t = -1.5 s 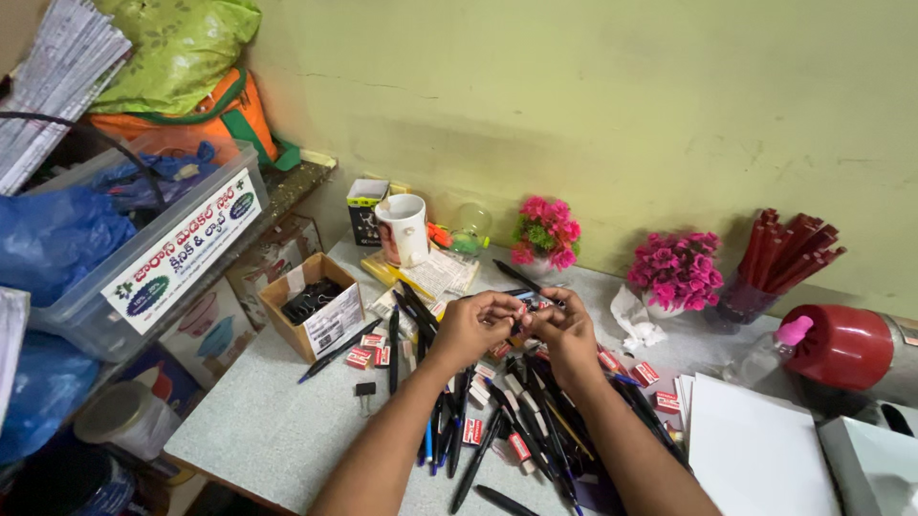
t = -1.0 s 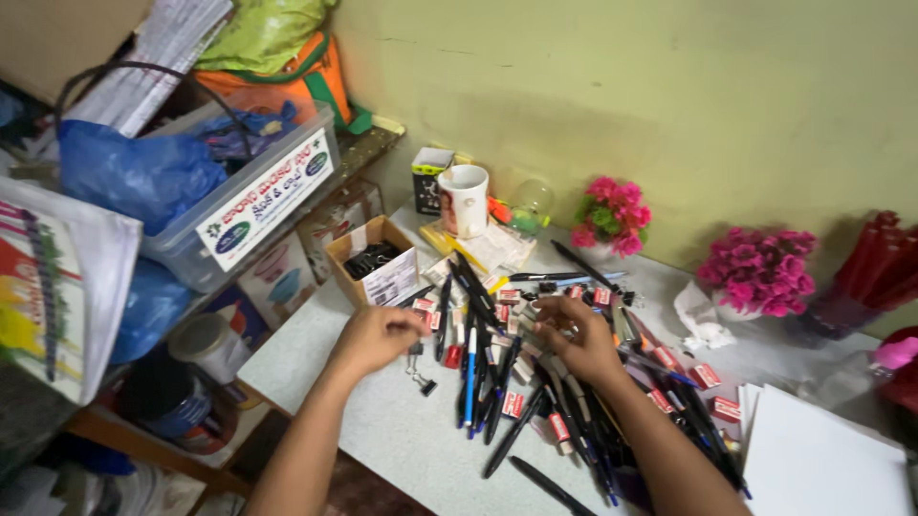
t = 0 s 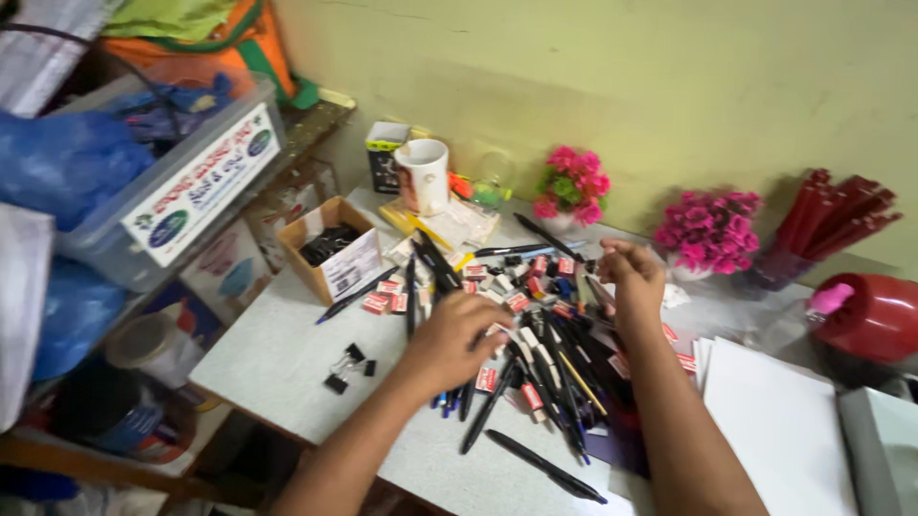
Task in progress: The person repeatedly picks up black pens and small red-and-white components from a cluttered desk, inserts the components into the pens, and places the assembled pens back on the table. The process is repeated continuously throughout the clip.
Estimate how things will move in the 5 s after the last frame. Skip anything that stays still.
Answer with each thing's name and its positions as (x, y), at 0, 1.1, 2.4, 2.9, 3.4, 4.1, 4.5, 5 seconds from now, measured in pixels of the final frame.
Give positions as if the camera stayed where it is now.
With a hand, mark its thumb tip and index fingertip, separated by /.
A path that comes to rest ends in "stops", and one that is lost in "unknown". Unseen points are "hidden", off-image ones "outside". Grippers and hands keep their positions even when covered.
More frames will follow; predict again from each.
black binder clip: hidden (525, 283) (505, 273) (503, 272) (509, 261) hidden hidden (509, 266)
left hand: (505, 338)/(508, 325) (509, 279)/(514, 283) (497, 265)/(499, 267) (492, 277)/(495, 259) (499, 263)/(511, 244) (479, 249)/(483, 251) (433, 229)/(443, 228) (514, 292)/(511, 249)
right hand: (609, 252)/(604, 245) (540, 286)/(535, 272) (547, 281)/(534, 255) (532, 282)/(530, 266) (527, 278)/(516, 278) (507, 294)/(511, 256) (532, 277)/(531, 261) (519, 280)/(516, 266)

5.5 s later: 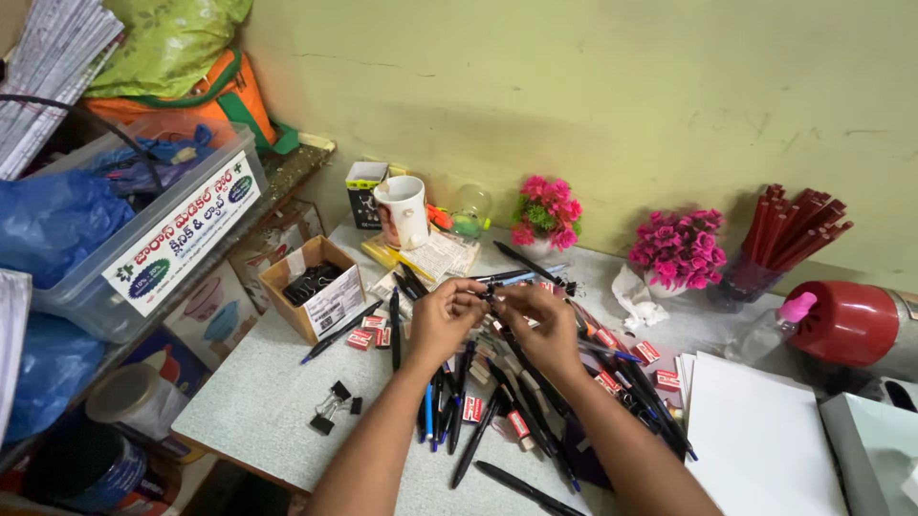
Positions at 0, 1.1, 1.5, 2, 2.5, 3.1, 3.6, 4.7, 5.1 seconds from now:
black binder clip: (489, 295) (384, 364) (344, 390) (348, 380) stops
black binder clip: hidden hidden hidden (498, 321) (508, 311) (505, 305) (494, 310) (492, 305) (445, 313)
left hand: (483, 309)/(481, 290) (392, 335)/(396, 320) (345, 403)/(345, 383) (483, 319)/(491, 312) (490, 318)/(503, 300) (508, 321)/(505, 297) (488, 305)/(502, 294) (489, 318)/(486, 294) (442, 329)/(440, 311)
right hand: (504, 311)/(500, 295) (516, 309)/(513, 291) (525, 303)/(521, 295) (528, 332)/(517, 317) (524, 317)/(524, 316) (517, 313)/(515, 303) (508, 320)/(503, 314) (506, 321)/(503, 310) (495, 322)/(487, 298)

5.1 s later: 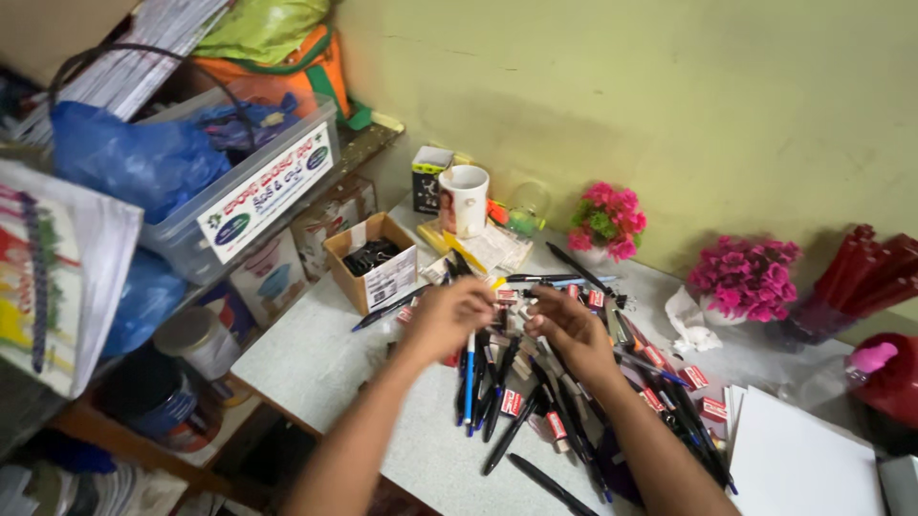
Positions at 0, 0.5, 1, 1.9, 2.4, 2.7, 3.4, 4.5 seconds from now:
black binder clip: (496, 305) (383, 363) (378, 361) (378, 361) (373, 360) (374, 357) stops
left hand: (489, 320)/(490, 303) (384, 345)/(383, 336) (537, 402)/(547, 397) (523, 395)/(526, 371) (387, 373)/(382, 336) (414, 391)/(406, 369) (531, 293)/(541, 288) (565, 309)/(565, 290)
right hand: (541, 322)/(536, 297) (571, 323)/(563, 309) (562, 336)/(558, 320) (558, 341)/(555, 319) (555, 342)/(551, 328) (567, 344)/(556, 338) (561, 311)/(556, 298) (576, 295)/(581, 289)

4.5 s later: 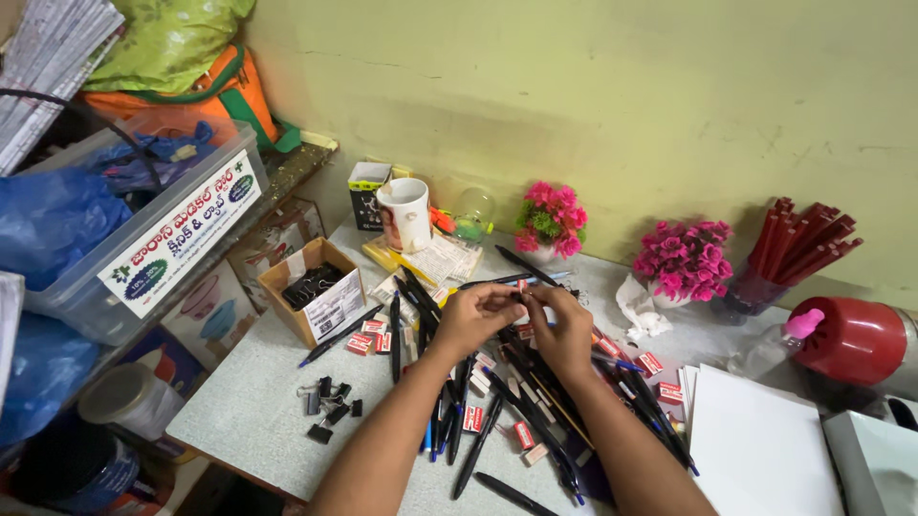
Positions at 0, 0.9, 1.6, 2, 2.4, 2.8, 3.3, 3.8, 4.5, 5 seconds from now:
black binder clip: (522, 297) (518, 300) (342, 400) (341, 398) (341, 396) (341, 396) (341, 396) (341, 396) (341, 396) hidden
black binder clip: hidden hidden hidden hidden hidden (515, 303) (511, 303) (511, 307) (505, 303) (484, 297)
left hand: (520, 313)/(518, 293) (515, 310)/(521, 288) (339, 407)/(339, 388) (438, 318)/(429, 313) (492, 301)/(489, 296) (507, 300)/(499, 299) (511, 300)/(501, 299) (501, 295)/(496, 292) (502, 312)/(502, 293) (482, 307)/(479, 295)
right hand: (528, 298)/(532, 291) (530, 303)/(528, 305) (521, 309)/(511, 301) (508, 345)/(504, 333) (511, 342)/(506, 327) (517, 309)/(521, 296) (517, 313)/(519, 294) (521, 315)/(516, 297) (512, 318)/(513, 295) (515, 323)/(511, 299)

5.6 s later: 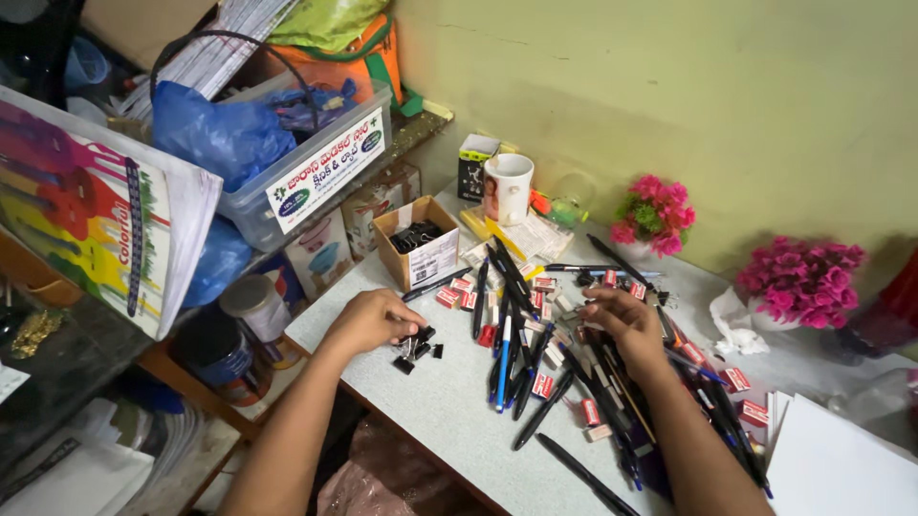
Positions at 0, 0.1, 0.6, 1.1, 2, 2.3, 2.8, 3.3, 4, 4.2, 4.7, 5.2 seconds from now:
black binder clip: hidden hidden hidden (588, 296) (586, 293) (587, 294) (525, 268) (404, 305) (406, 330) stops
black binder clip: hidden hidden hidden hidden hidden hidden hidden hidden (595, 314) (594, 307) (596, 287) (589, 292)
left hand: (418, 330)/(424, 322) (417, 327)/(422, 315) (561, 280)/(558, 270) (593, 284)/(584, 283) (587, 287)/(577, 282) (590, 305)/(585, 293) (528, 278)/(522, 261) (422, 311)/(415, 297) (575, 314)/(594, 308) (586, 316)/(593, 308) (588, 281)/(584, 277) (588, 277)/(586, 276)
right hand: (593, 312)/(588, 296) (594, 312)/(590, 296) (594, 316)/(590, 307) (591, 303)/(594, 292) (595, 306)/(597, 292) (585, 309)/(589, 288) (582, 307)/(580, 304) (594, 309)/(591, 304) (614, 317)/(608, 301) (611, 323)/(604, 306) (615, 303)/(617, 288) (596, 304)/(601, 281)

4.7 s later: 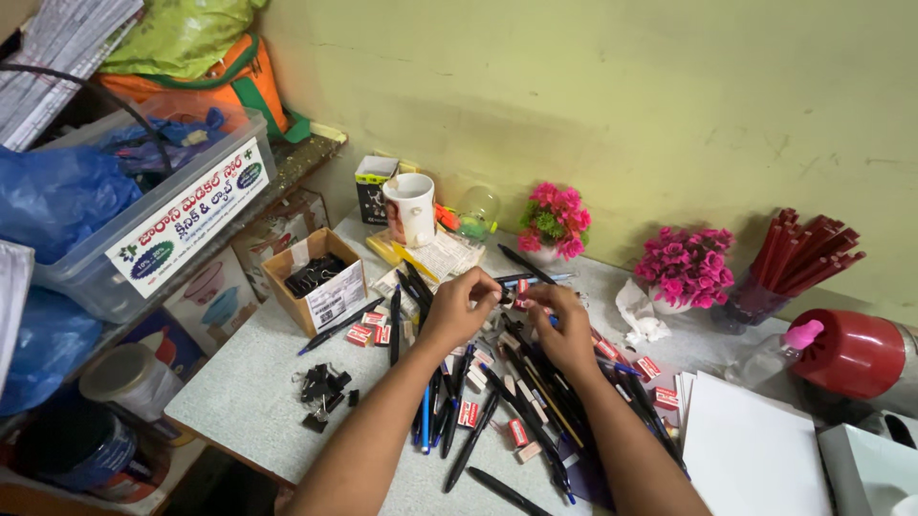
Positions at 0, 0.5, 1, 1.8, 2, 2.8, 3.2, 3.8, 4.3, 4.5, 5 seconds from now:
black binder clip: (509, 298) (504, 303) (514, 303) (314, 342) (325, 375) (333, 395) stops
left hand: (501, 293)/(496, 289) (501, 288)/(500, 287) (515, 311)/(514, 297) (315, 350)/(316, 334) (322, 367)/(324, 355) (497, 301)/(498, 295) (503, 311)/(500, 290) (502, 315)/(504, 303) (499, 308)/(498, 296) (498, 311)/(498, 278) (493, 309)/(495, 300)
right hand: (531, 310)/(530, 295) (513, 314)/(514, 289) (518, 315)/(517, 288) (509, 319)/(501, 306) (502, 322)/(495, 310) (531, 330)/(520, 320) (531, 306)/(531, 298) (525, 302)/(525, 290) (507, 316)/(511, 295) stops

